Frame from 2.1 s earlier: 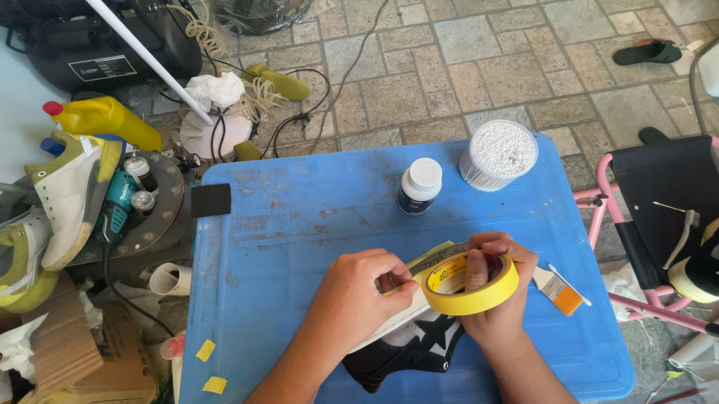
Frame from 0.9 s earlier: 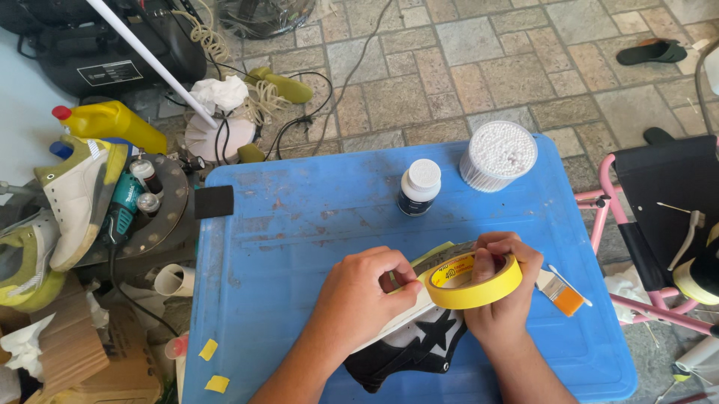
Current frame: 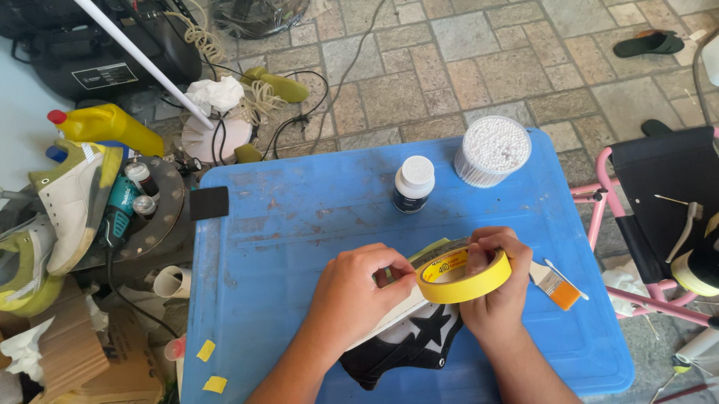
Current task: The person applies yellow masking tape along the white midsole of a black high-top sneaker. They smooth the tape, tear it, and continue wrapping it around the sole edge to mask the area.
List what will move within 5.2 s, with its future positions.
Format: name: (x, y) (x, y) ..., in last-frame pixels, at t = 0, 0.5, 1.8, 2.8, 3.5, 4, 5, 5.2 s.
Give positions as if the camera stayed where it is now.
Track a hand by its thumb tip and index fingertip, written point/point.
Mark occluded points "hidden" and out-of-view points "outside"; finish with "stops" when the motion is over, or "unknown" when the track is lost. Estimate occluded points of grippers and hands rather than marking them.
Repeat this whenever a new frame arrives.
yellow masking tape roll: (463, 274) (466, 274) (471, 274) (497, 266) (492, 250) (500, 268) stops
left hand: (413, 279)/(407, 274) (415, 283)/(403, 279) (422, 280)/(414, 276) (423, 280)/(412, 276) (425, 280)/(417, 273) (426, 283)/(419, 277) (431, 274)/(423, 270) (432, 274)/(424, 269)
right hand: (475, 247)/(489, 243) (477, 247)/(491, 239) (484, 245)/(496, 239) (513, 237)/(530, 231) (499, 234)/(508, 212) (509, 241)/(518, 232) stops

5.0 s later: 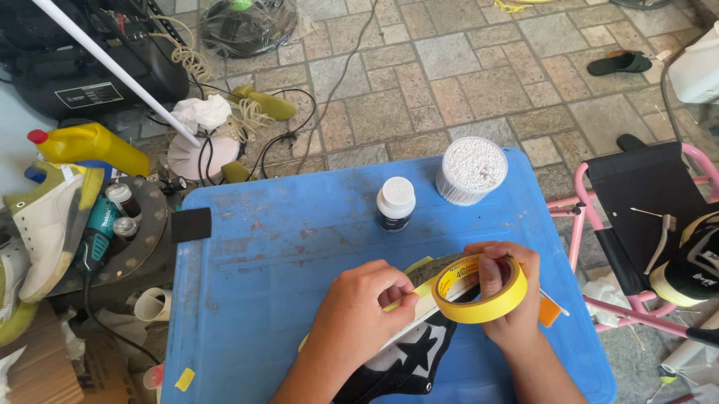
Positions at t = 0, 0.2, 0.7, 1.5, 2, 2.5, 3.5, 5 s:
left hand: (414, 298)/(406, 293) (415, 298)/(407, 293) (422, 294)/(409, 292) (425, 293)/(409, 296) stops
right hand: (487, 261)/(495, 250) (487, 262)/(496, 251) (487, 261)/(495, 251) (493, 259)/(498, 251) (495, 259)/(501, 252) (503, 256)/(507, 248) stops

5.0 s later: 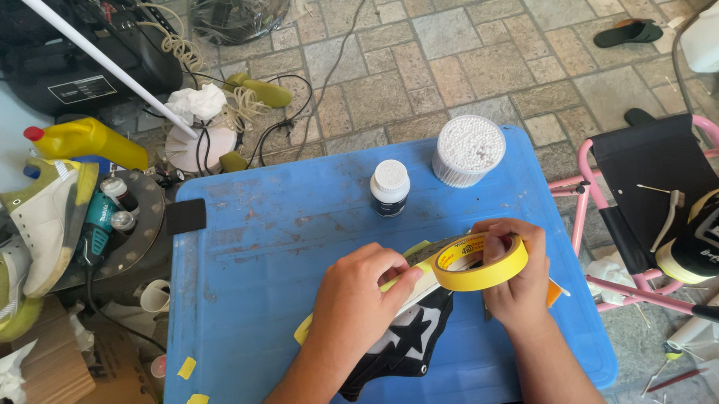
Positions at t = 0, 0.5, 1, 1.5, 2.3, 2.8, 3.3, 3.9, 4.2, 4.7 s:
yellow masking tape roll: (480, 260) (478, 255) (473, 252) (477, 253) (477, 255) (476, 254) (474, 250) (478, 242) (483, 238) (485, 242)
left hand: (417, 273)/(403, 273) (419, 268)/(401, 274) (419, 269)/(409, 264) (419, 266)/(412, 263) (424, 271)/(410, 269) (423, 263)/(418, 258) (425, 263)/(419, 257) (427, 262)/(415, 257) (427, 263)/(414, 258) (439, 261)/(433, 253)
right hand: (492, 234)/(499, 228) (473, 235)/(495, 209) (474, 226)/(473, 212) (484, 227)/(483, 220) (488, 229)/(485, 222) (488, 228)/(487, 221) (485, 226)/(484, 218) (487, 220)/(485, 211) (493, 217)/(494, 208) (496, 221)/(496, 211)

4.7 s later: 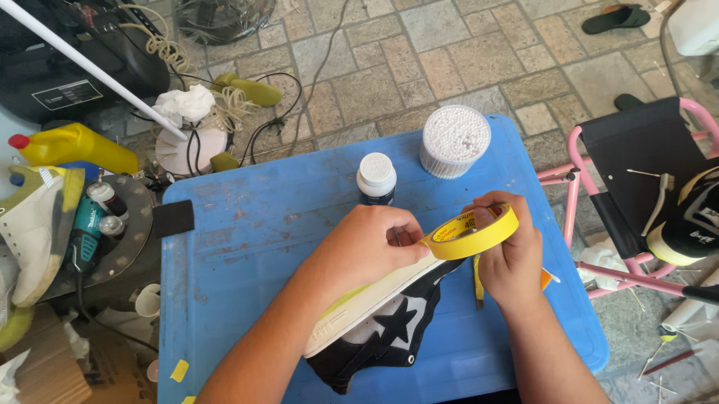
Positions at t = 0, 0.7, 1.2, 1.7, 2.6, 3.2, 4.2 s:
yellow masking tape roll: (473, 231) (464, 229) (458, 222) (457, 216) (464, 229) (462, 229) (470, 229)
small yellow cutter blade: (479, 282) (479, 282) (484, 289) (457, 281) (447, 268) (437, 263) (429, 264)
left hand: (427, 252)/(421, 244) (419, 247)/(432, 230) (420, 247)/(433, 229) (416, 254)/(424, 242) (414, 248)/(429, 235) (415, 249)/(430, 236) (422, 247)/(433, 239)
right hand: (482, 210)/(482, 200) (484, 243)/(502, 203) (501, 303)/(485, 289) (460, 290)/(460, 277) (445, 276)/(445, 258) (450, 281)/(450, 265) (432, 274)/(446, 277)

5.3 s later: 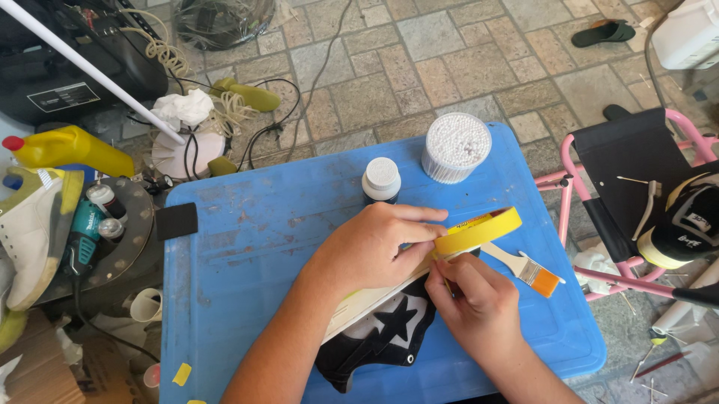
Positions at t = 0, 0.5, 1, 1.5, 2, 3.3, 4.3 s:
black sneaker with star and white midsole: (388, 311) (383, 307) (381, 308) (375, 309) (362, 322) stops
yellow masking tape roll: (477, 231) (449, 203) (426, 216) (279, 246) (268, 261) stops
small yellow cutter blade: (443, 273) (485, 259) (492, 248) stops
left hand: (429, 248)/(438, 238) (420, 225)/(426, 213) (391, 233)/(404, 224) (258, 270)/(266, 259) (347, 292)/(350, 270) (358, 290)/(357, 282) (358, 287)/(357, 281)
right hand: (431, 272)/(442, 270) (484, 271)/(498, 269) (472, 261)/(471, 217) (445, 269)/(439, 236) (430, 278)/(420, 244) (412, 264)/(415, 265) (409, 265)/(417, 263)

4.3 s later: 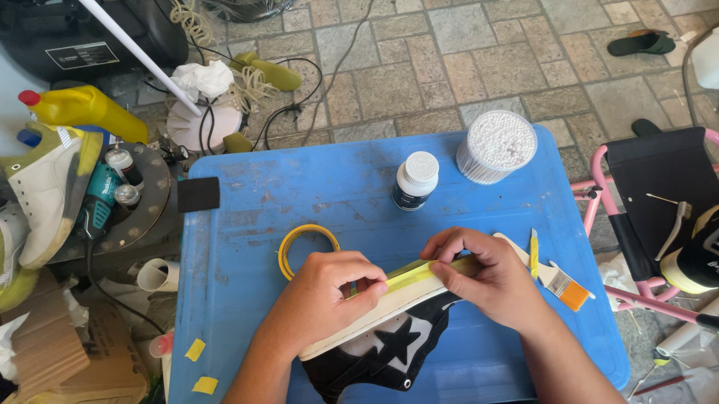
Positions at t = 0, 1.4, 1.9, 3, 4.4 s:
black sneaker with star and white midsole: (388, 325) (364, 325) (377, 319) (386, 329) (394, 332)
left hand: (383, 287)/(381, 281) (318, 291)/(272, 234) (359, 254)/(343, 224) (376, 263)/(364, 241) (377, 263)/(366, 242)
right hand: (436, 269)/(444, 268) (468, 377)/(447, 347) (418, 310)/(410, 282) (429, 342)/(430, 300) (434, 328)/(427, 306)

